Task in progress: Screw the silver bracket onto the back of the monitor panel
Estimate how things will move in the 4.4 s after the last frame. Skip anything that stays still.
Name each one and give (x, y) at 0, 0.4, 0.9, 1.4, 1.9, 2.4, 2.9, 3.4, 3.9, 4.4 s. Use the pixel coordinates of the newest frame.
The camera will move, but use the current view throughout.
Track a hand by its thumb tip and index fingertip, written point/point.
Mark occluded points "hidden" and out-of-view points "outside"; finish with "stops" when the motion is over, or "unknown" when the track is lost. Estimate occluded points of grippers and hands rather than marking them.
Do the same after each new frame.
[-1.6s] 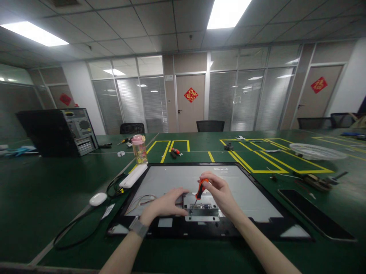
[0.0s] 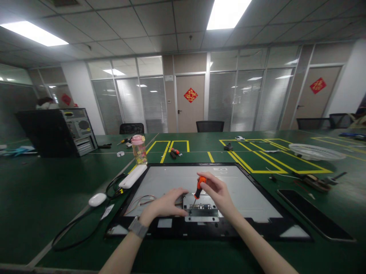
right hand: (202, 183)/(197, 174) (203, 181)/(198, 173) (203, 182)/(201, 180) (207, 177)/(200, 174) (205, 179)/(200, 174) (202, 182)/(198, 175) (203, 182)/(199, 177) (201, 186)/(200, 183) (205, 181)/(200, 181) (205, 181)/(200, 181)

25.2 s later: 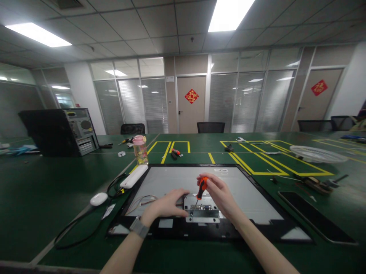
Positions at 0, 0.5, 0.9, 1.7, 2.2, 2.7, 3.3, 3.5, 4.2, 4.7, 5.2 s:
orange and black screwdriver: (200, 193) (201, 193) (201, 193) (201, 193) (200, 192) (199, 192) (200, 192) (200, 193) (199, 192) (200, 193) (217, 188)
right hand: (207, 180)/(201, 176) (208, 179)/(201, 173) (206, 180)/(201, 175) (202, 184)/(200, 176) (203, 184)/(200, 174) (203, 185)/(199, 175) (206, 184)/(200, 174) (203, 185)/(200, 176) (207, 183)/(200, 172) (202, 184)/(201, 175) (215, 176)/(212, 170)

